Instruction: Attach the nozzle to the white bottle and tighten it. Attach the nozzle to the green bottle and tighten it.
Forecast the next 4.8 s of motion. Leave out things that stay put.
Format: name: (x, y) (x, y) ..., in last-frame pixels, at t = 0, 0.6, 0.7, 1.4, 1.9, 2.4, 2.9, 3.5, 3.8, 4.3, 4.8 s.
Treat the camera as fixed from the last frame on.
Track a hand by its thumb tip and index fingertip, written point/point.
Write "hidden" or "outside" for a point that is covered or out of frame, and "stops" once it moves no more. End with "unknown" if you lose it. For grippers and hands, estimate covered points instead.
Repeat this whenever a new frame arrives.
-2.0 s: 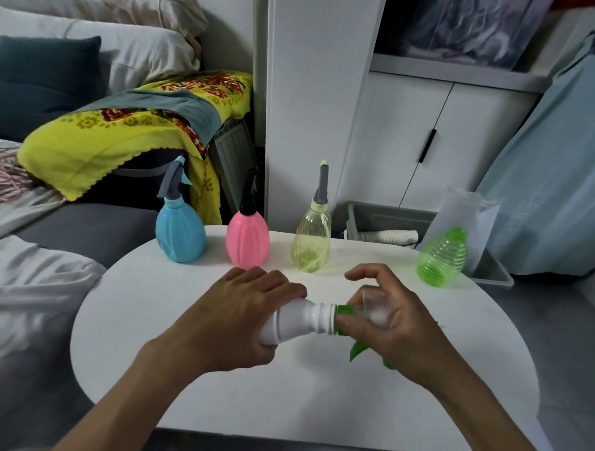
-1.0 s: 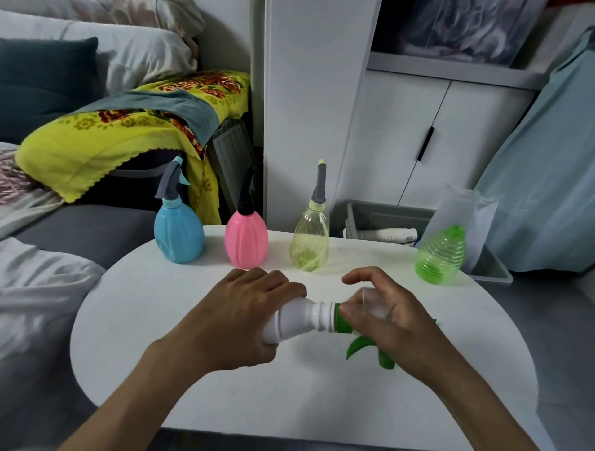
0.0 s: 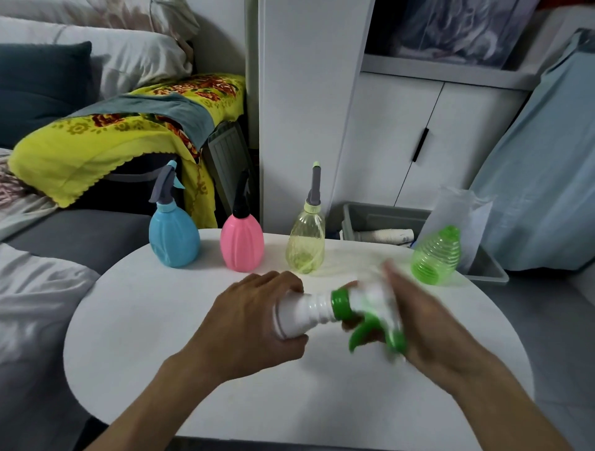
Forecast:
white plastic bottle: (286, 317) (314, 357) (328, 350) (346, 374) (338, 369) (332, 329) (382, 238) (373, 245) (378, 244) stops
translucent spray nozzle with green tip: (374, 307) (370, 243) (363, 249) (391, 268) (395, 272) (341, 231) (409, 181) (393, 192) stops
ribbed green bottle: (435, 257) (435, 257) (435, 257) (435, 257) (435, 257) (435, 257) (435, 257) (435, 257) (435, 257) (437, 253) (461, 248)
left hand: (310, 345)/(307, 297) (353, 348)/(342, 324) (363, 371)/(346, 326) (372, 397)/(363, 353) (361, 393)/(365, 340) (358, 339)/(342, 282) (338, 313)/(331, 281) (340, 320)/(336, 296) (340, 322)/(337, 299) (344, 321)/(341, 298) (347, 316)/(345, 293)
right hand: (377, 265)/(343, 292) (358, 272)/(337, 267) (344, 282)/(334, 279) (343, 294)/(364, 311) (341, 295)/(360, 319) (318, 296)/(323, 271) (382, 214)/(396, 207) (366, 232)/(379, 227) (400, 228)/(416, 212) (422, 246)/(478, 230) (445, 234)/(474, 235)

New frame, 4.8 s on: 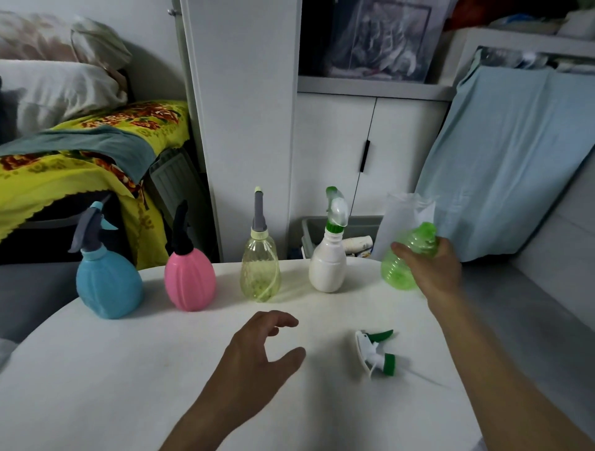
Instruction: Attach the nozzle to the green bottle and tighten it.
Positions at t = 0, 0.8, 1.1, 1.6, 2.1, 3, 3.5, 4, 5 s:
ribbed green bottle: (408, 258) (241, 368) (246, 361) (266, 360) (278, 366) (255, 359) (241, 374) (226, 394) (212, 414)
white spray nozzle with green trigger: (371, 352) (371, 352) (363, 363) (442, 252) (428, 255) (314, 326) (305, 359) (275, 390) (247, 428)
left hand: (303, 351)/(298, 325) (296, 392)/(266, 300) (297, 389)/(266, 298) (298, 396)/(273, 302) (294, 398)/(281, 309) (276, 388)/(264, 301) (255, 402)/(267, 313) (248, 424)/(266, 327) (234, 443)/(261, 338)
right hand: (392, 245)/(420, 241) (361, 355)/(357, 332) (369, 371)/(379, 356) (431, 255)/(419, 246) (419, 261)/(410, 251) (311, 330)/(319, 283) (311, 346)/(316, 316) (288, 376)/(284, 347) (284, 393)/(273, 377)

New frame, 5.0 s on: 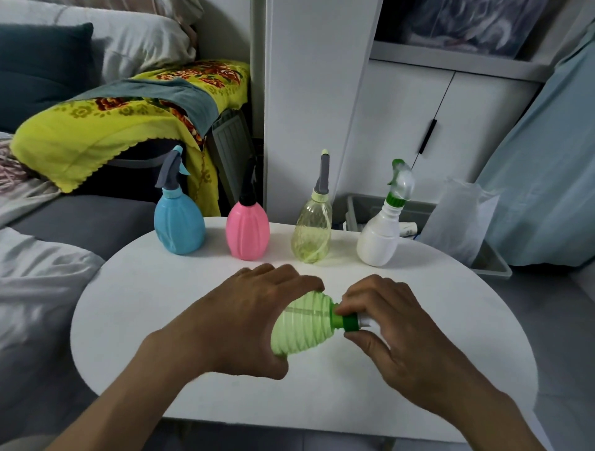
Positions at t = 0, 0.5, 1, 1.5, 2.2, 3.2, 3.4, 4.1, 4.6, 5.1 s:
ribbed green bottle: (303, 322) (313, 301) (315, 299) (309, 298) (314, 300) (318, 293) (319, 293) (317, 296) (320, 298) (321, 300)
white spray nozzle with green trigger: (361, 322) (392, 290) (400, 293) (395, 294) (394, 303) (401, 296) (400, 297) (400, 297) (404, 293) (406, 296)
left hand: (294, 364)/(325, 282) (324, 356)/(324, 265) (326, 348)/(333, 264) (317, 345)/(328, 265) (321, 342)/(337, 265) (325, 333)/(339, 261) (327, 340)/(340, 263) (326, 340)/(336, 256) (330, 343)/(325, 266) (332, 348)/(328, 263)
right hand: (342, 332)/(337, 315) (360, 308)/(372, 271) (376, 308)/(374, 283) (370, 308)/(369, 285) (371, 305)/(367, 286) (371, 301)/(374, 274) (371, 309)/(373, 277) (369, 306)/(374, 269) (371, 306)/(376, 282) (369, 306)/(380, 281)

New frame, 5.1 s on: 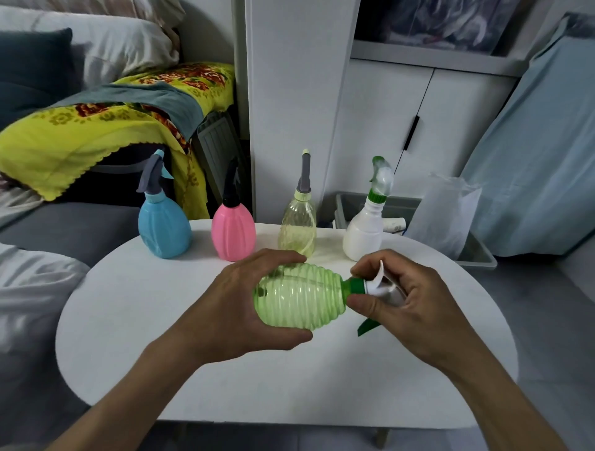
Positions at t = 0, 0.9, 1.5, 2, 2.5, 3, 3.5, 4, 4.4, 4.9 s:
ribbed green bottle: (299, 297) (334, 293) (354, 326) (353, 328) (356, 325) (334, 296) (443, 238) (431, 231) (420, 241) (419, 239)
white spray nozzle with green trigger: (380, 289) (415, 236) (416, 252) (413, 250) (417, 248) (383, 232) (489, 184) (452, 190) (442, 200) (442, 197)
left hand: (310, 343)/(306, 260) (351, 350)/(329, 267) (370, 380)/(351, 303) (365, 379)/(358, 316) (375, 376)/(360, 309) (350, 329)/(333, 281) (336, 304)/(326, 275) (330, 294)/(323, 270) (330, 298)/(327, 272) (239, 232)/(213, 198)
right hand: (346, 300)/(356, 275) (385, 253)/(377, 258) (367, 267)/(394, 291) (367, 262)/(390, 285) (371, 262)/(395, 284) (322, 300)/(345, 257) (422, 230)/(465, 219) (412, 233)/(451, 214) (401, 247)/(435, 226) (438, 216)/(478, 185)

